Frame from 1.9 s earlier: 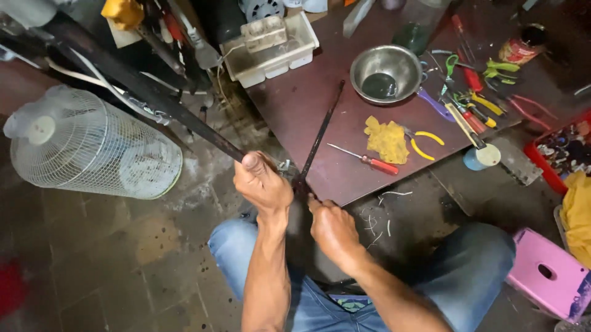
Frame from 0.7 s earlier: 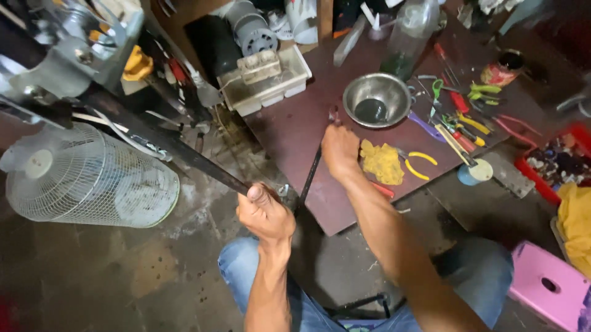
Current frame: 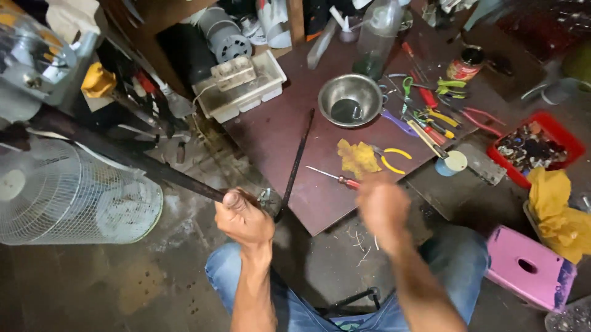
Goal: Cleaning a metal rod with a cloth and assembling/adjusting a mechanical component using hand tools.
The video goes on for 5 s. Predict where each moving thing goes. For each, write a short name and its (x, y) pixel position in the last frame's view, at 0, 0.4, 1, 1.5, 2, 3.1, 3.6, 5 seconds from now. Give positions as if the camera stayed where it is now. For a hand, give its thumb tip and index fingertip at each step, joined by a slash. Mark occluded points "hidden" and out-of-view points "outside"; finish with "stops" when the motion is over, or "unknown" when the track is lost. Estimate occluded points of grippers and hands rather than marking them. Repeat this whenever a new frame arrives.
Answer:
bent black metal rod with valves: (189, 183) (189, 175) (308, 198) outside outside outside (155, 298) (172, 329)
small yellow cloth: (358, 158) (355, 158) (299, 230) (285, 206) (339, 114) (418, 107) (345, 226) (341, 263)
red toothbrush: (371, 138) (411, 149) stops
left hand: (226, 195)/(252, 204) (225, 194)/(251, 200) (219, 224)/(249, 226) outside/(221, 318) outside outside (166, 309)/(211, 288) (204, 323)/(243, 299)
right hand: (364, 196)/(364, 194) (355, 167)/(367, 153) (301, 231)/(308, 222) (292, 198)/(301, 187) (355, 103)/(353, 105) (426, 94)/(404, 111) (345, 233)/(354, 210) (350, 252)/(344, 250)

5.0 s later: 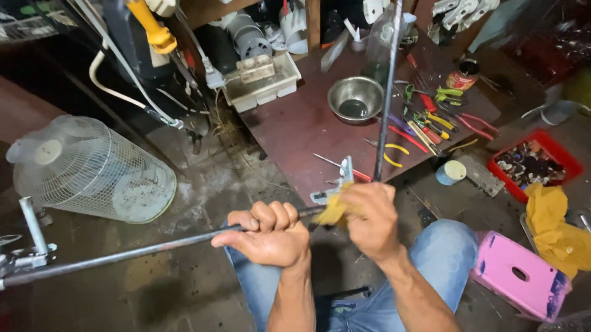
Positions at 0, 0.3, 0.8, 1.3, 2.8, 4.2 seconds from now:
bent black metal rod with valves: (194, 240) (229, 209) (516, 127) outside (278, 209) (297, 163)
small yellow cloth: (334, 207) (352, 204) (421, 218) (514, 236) (290, 191) (377, 142)
red toothbrush: (408, 139) (408, 139) (408, 139) (408, 139) (408, 139) (403, 122)
left hand: (218, 241)/(252, 228) (259, 218)/(297, 208) (533, 199)/(552, 186) (383, 174)/(432, 181) (158, 312)/(186, 305) (196, 229)/(220, 233)
right hand: (343, 201)/(338, 199) (362, 202)/(350, 188) (453, 215)/(456, 207) (550, 242)/(558, 216) (286, 168)/(284, 182) (409, 138)/(407, 134)

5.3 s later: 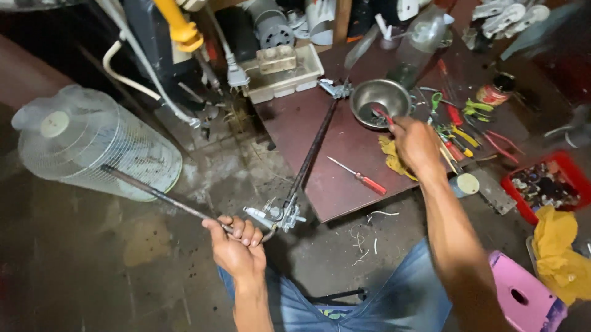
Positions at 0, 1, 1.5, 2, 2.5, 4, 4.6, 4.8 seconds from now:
bent black metal rod with valves: (305, 171) (307, 166) (306, 165) (303, 164) (299, 170) (271, 166) (276, 164) (277, 165)
red toothbrush: (385, 117) (333, 133) (325, 143) (298, 193) (319, 146) (291, 163) (272, 196) (262, 210)
left hand: (204, 223)/(228, 226) (207, 226)/(229, 231) (208, 224)/(231, 228) (216, 237)/(243, 239) (205, 228)/(221, 232) (205, 229)/(199, 230) (214, 234)/(209, 226) (215, 234)/(210, 228)
right hand: (391, 127)/(393, 119) (344, 153)/(336, 154) (343, 166)/(330, 155) (331, 216)/(319, 219) (340, 161)/(321, 140) (302, 188)/(300, 193) (292, 216)/(281, 203) (283, 232)/(275, 214)

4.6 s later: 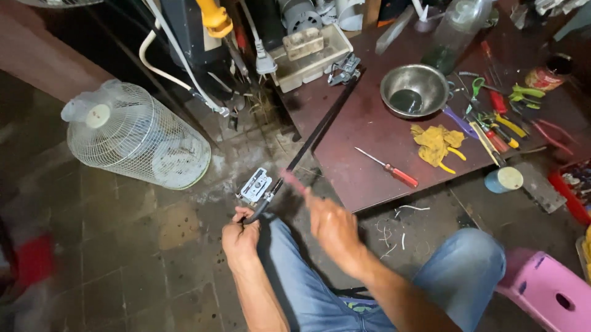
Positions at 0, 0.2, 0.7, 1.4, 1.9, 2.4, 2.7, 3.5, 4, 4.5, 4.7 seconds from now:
bent black metal rod with valves: (300, 154) (301, 155) (307, 150) (310, 156) (311, 153) (315, 150) (315, 152) (315, 157) (325, 155) (327, 155) (331, 155)
small yellow cloth: (436, 144) (436, 144) (436, 144) (436, 144) (436, 144) (436, 144) (436, 144) (439, 139) (406, 157) (316, 205) (320, 202)
red toothbrush: (296, 184) (286, 198) (279, 189) (336, 115) (342, 110) (358, 87) (342, 120) (412, 181) stops
left hand: (240, 221)/(235, 214) (240, 221)/(236, 215) (246, 216)/(238, 219) (255, 215)/(244, 221) (253, 217)/(243, 220) (257, 225)/(248, 224) (259, 226)/(249, 224) (241, 224)/(247, 223) (238, 225)/(250, 224) (247, 227)/(259, 229) (252, 229)/(262, 230)
right hand: (317, 206)/(305, 193) (307, 222)/(299, 204) (313, 221)/(303, 204) (351, 130)/(353, 129) (352, 129)/(350, 133) (356, 105)/(351, 102) (349, 138)/(344, 137) (417, 158)/(409, 163) (409, 161)/(415, 163) (313, 199)/(310, 193) (313, 193)/(312, 192)

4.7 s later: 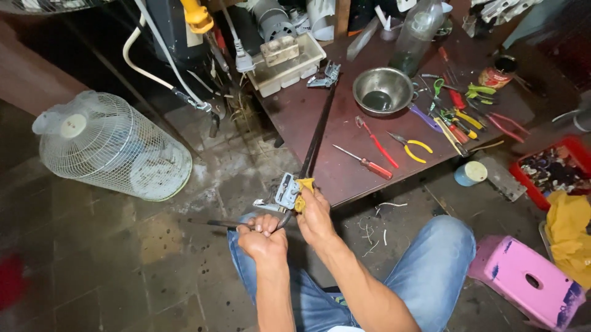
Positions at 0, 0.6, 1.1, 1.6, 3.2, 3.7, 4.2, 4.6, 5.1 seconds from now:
bent black metal rod with valves: (312, 149) (306, 154) (289, 204) (305, 216) (322, 201) (317, 192) (317, 195) (321, 152) (345, 197)
small yellow cloth: (304, 193) (290, 188) (294, 175) (349, 125) (385, 108) (336, 140) (347, 123) (298, 204) (365, 155)
left hand: (239, 225)/(249, 224) (229, 239)/(242, 241) (208, 276)/(223, 284) (194, 296)/(210, 298) (198, 289)/(216, 294) (219, 274)/(241, 283) (203, 279)/(229, 286) (209, 264)/(240, 262) (229, 265)/(253, 272)
right hand: (297, 184)/(296, 184) (294, 184)/(291, 182) (299, 166)/(296, 165) (372, 110)/(352, 107) (414, 85)/(394, 74) (355, 124)/(341, 126) (357, 102)/(360, 112) (296, 191)/(297, 190) (417, 116)/(387, 119)

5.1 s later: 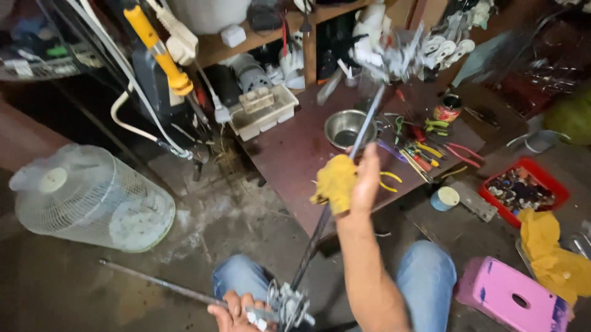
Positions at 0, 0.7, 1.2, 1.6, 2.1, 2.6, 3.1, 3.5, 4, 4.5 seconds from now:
bent black metal rod with valves: (321, 224) (297, 205) (258, 183) (297, 194) (291, 187) (212, 232) (221, 227) (220, 223) (223, 229) (218, 226)
small yellow cloth: (336, 184) (317, 165) (271, 199) (340, 153) (375, 153) (398, 156) (388, 162) stops
left hand: (212, 305)/(237, 310) (223, 238)/(243, 240) (289, 208)/(294, 205) (290, 208)/(310, 216) (292, 196)/(292, 200) (267, 208)/(250, 217) (265, 202)/(252, 213) (269, 200)/(256, 210) (268, 199)/(258, 208) (262, 204)/(249, 208)
right hand: (374, 146)/(349, 151) (383, 95)/(358, 91) (284, 153)/(276, 167) (392, 120)/(351, 129) (367, 143)/(374, 137) (386, 160)/(397, 146) (432, 153)/(438, 148) (436, 181)/(438, 177) (415, 165)/(420, 154) (430, 240)/(433, 231)

